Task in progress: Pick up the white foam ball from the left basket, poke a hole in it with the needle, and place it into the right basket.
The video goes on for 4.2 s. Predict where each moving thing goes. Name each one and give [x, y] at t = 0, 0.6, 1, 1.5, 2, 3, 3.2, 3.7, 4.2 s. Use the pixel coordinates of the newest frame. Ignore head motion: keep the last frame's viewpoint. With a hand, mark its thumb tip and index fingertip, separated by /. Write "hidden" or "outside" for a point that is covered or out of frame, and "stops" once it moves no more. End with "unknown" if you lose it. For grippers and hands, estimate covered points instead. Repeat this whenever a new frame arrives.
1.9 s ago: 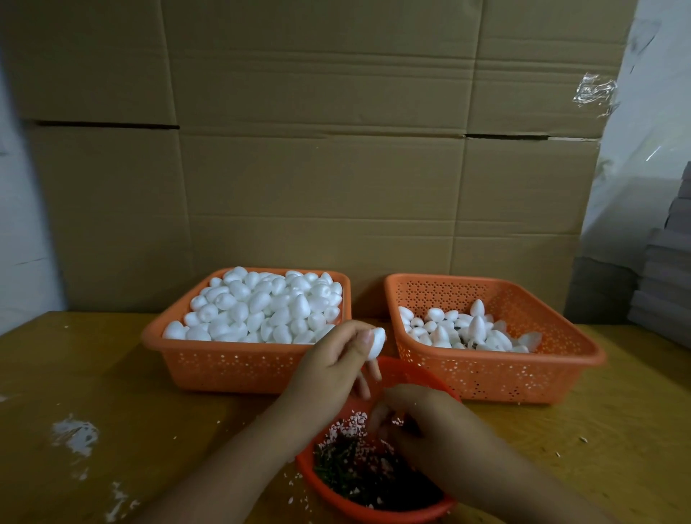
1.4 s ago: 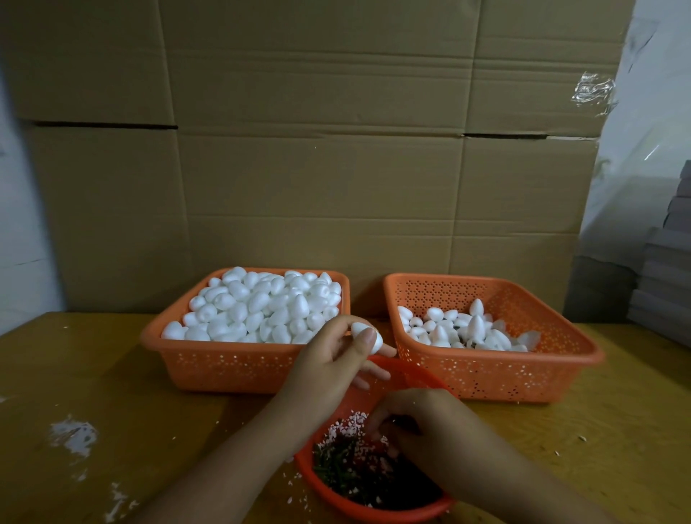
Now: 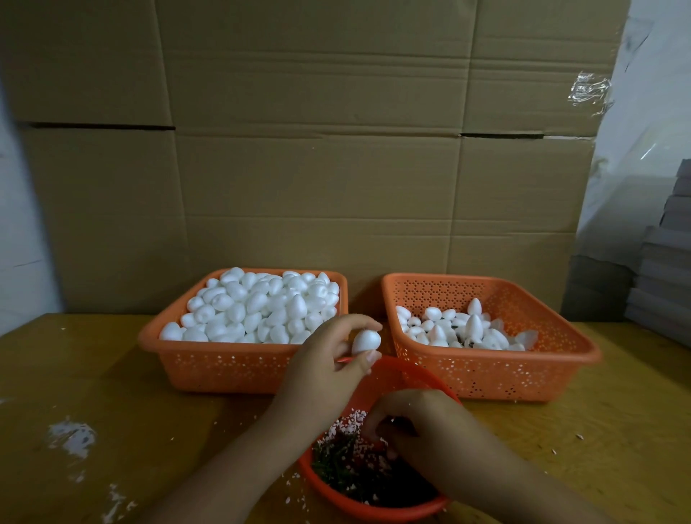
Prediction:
white foam egg-shaped ball: [366, 342] [359, 351] [362, 346] [359, 337] [352, 343] [357, 352] [367, 372] [342, 350] [366, 355]
left hand: [378, 349]/[385, 329] [396, 356]/[379, 356] [379, 359]/[381, 339] [369, 329]/[381, 352] [357, 357]/[383, 334] [393, 350]/[380, 356] [378, 336]/[378, 369] [335, 318]/[356, 341] [378, 363]/[376, 341]

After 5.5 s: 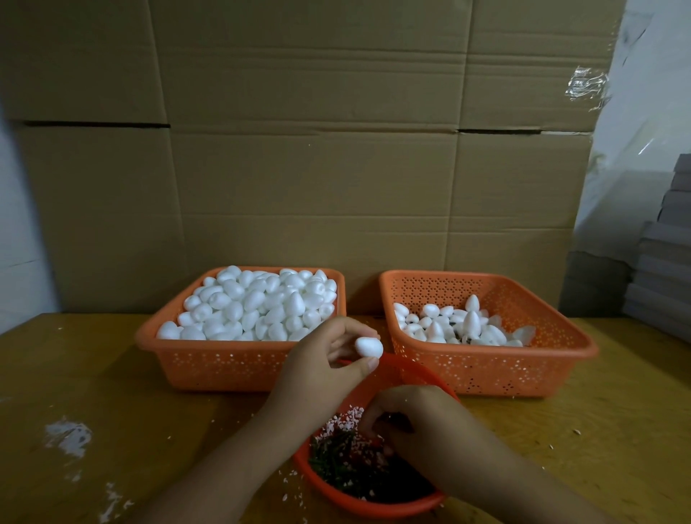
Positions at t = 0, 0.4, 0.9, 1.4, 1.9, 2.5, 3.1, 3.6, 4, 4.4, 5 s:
white foam egg-shaped ball: [368, 347] [366, 346] [366, 346] [359, 340] [373, 350] [382, 362] [386, 375] [377, 355] [378, 357] [380, 363] [384, 356]
thin green needle-like stem: hidden hidden hidden [418, 360] [407, 353] stops
left hand: [378, 359]/[378, 339] [380, 360]/[371, 321] [377, 357]/[374, 336] [375, 349]/[382, 318] [384, 364]/[388, 328] [394, 376]/[401, 340] [398, 386]/[407, 354] [391, 371]/[387, 346] [391, 372]/[390, 350] [392, 377]/[391, 356] [397, 369]/[399, 347]
right hand: [374, 420]/[351, 425] [376, 421]/[351, 426] [380, 409]/[357, 410] [422, 359]/[401, 323] [412, 353]/[425, 305] [408, 356]/[425, 310] [399, 366]/[416, 318] [411, 351]/[411, 335] [409, 354]/[406, 362] [407, 357]/[404, 364] [406, 356]/[397, 362]

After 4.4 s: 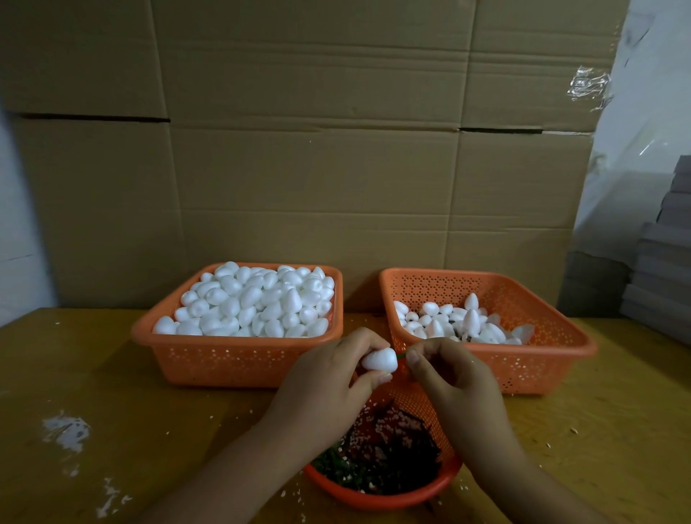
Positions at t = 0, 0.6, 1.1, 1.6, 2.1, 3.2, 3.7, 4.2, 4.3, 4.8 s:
white foam egg-shaped ball: [380, 361] [384, 354] [385, 356] [381, 357] [380, 357] [381, 359] [407, 341] [432, 338] stops
left hand: [391, 375]/[391, 353] [397, 367]/[399, 345] [398, 379]/[398, 335] [395, 376]/[393, 353] [397, 375]/[395, 350] [395, 377]/[394, 351] [399, 372]/[401, 339] [332, 325]/[331, 314] [336, 337]/[334, 319] [333, 335]/[327, 340]
right hand: [406, 355]/[404, 362] [406, 354]/[397, 360] [410, 352]/[404, 368] [411, 349]/[405, 381] [404, 358]/[401, 375] [403, 354]/[404, 381] [427, 335]/[425, 341] [432, 335]/[419, 322] [387, 373]/[369, 369] [341, 457]/[321, 426]

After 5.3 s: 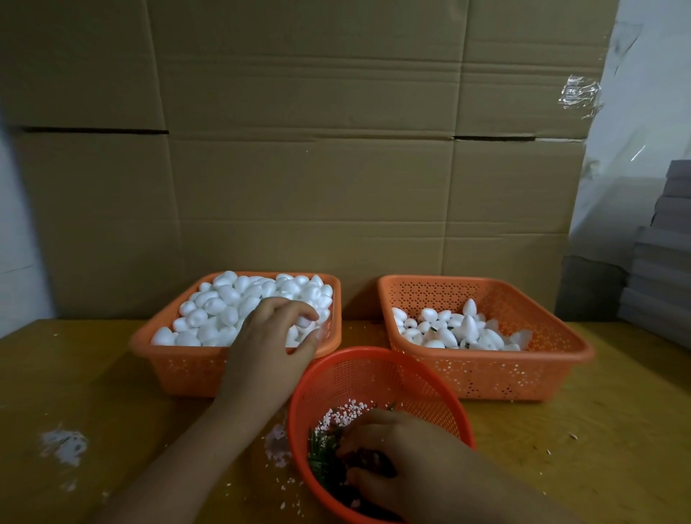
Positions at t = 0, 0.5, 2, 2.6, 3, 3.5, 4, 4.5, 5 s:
white foam egg-shaped ball: hidden [367, 324] [367, 376] [369, 371] [370, 365] [361, 355] [362, 352] [372, 356] [364, 362]
left hand: [317, 333]/[319, 320] [372, 335]/[370, 319] [383, 385]/[387, 368] [393, 380]/[382, 370] [384, 374]/[376, 359] [358, 329]/[371, 361] [380, 364]/[369, 337] [375, 374]/[385, 348] [357, 378]/[390, 353]
right hand: [343, 469]/[322, 439] [340, 470]/[320, 440] [346, 449]/[331, 431] [346, 449]/[328, 428] [344, 449]/[331, 433] [344, 452]/[328, 429] stops

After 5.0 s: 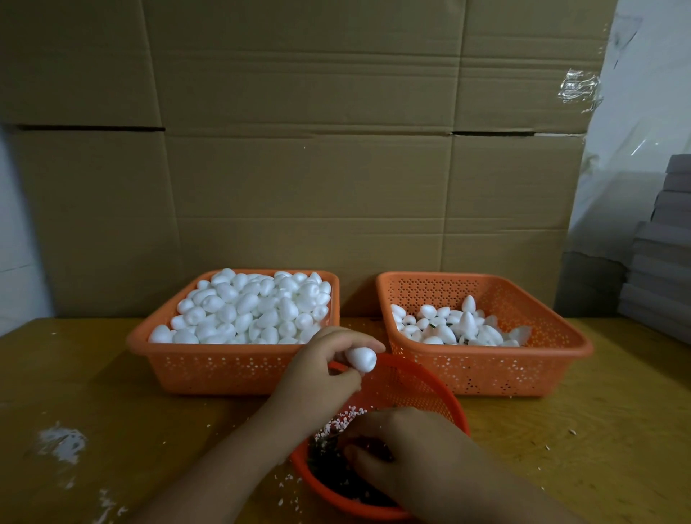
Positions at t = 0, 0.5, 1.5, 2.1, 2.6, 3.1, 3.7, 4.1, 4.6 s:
white foam egg-shaped ball: [362, 359] [368, 357] [373, 366] [369, 361] [380, 364] [362, 351] [364, 348] [368, 348] [374, 357]
round red plastic colander: [378, 435] [378, 435] [380, 431] [382, 433] [362, 440] stops
left hand: [354, 375]/[388, 349] [377, 367]/[379, 328] [394, 378]/[396, 345] [386, 373]/[376, 355] [393, 378]/[395, 360] [375, 370]/[375, 343] [376, 362]/[366, 329] [372, 365]/[384, 333] [378, 371]/[394, 339]
right hand: [341, 445]/[324, 421] [342, 446]/[323, 419] [373, 427]/[365, 394] [370, 449]/[371, 443] [330, 470]/[323, 465] [338, 419]/[337, 431] [397, 356]/[386, 344] [406, 353]/[402, 349] [396, 361]/[394, 361]

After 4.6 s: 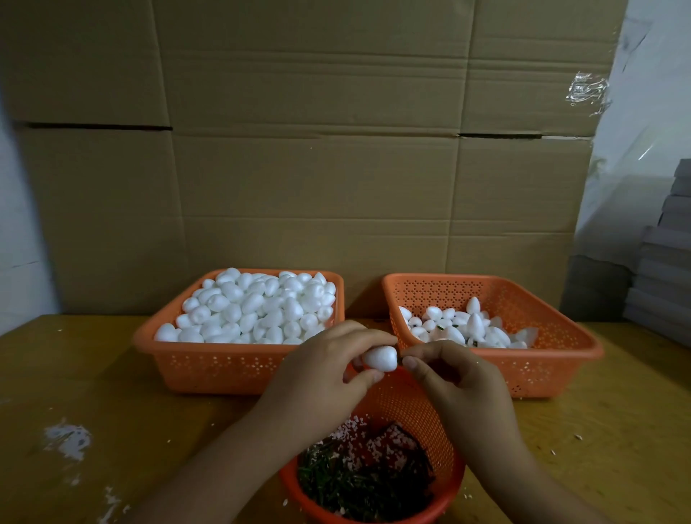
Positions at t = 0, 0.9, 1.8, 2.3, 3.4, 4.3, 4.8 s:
white foam egg-shaped ball: [380, 359] [373, 354] [388, 346] [390, 359] [437, 325] hidden hidden
left hand: [384, 373]/[401, 340] [376, 367]/[383, 342] [394, 359]/[399, 336] [402, 376]/[403, 343] [331, 319]/[337, 319] [307, 326]/[288, 354] [291, 316]/[303, 317]
right hand: [402, 363]/[401, 363] [399, 360]/[397, 352] [407, 353]/[394, 363] [395, 360]/[391, 362] [435, 332]/[439, 321] [349, 444]/[330, 435] [346, 453]/[326, 434]

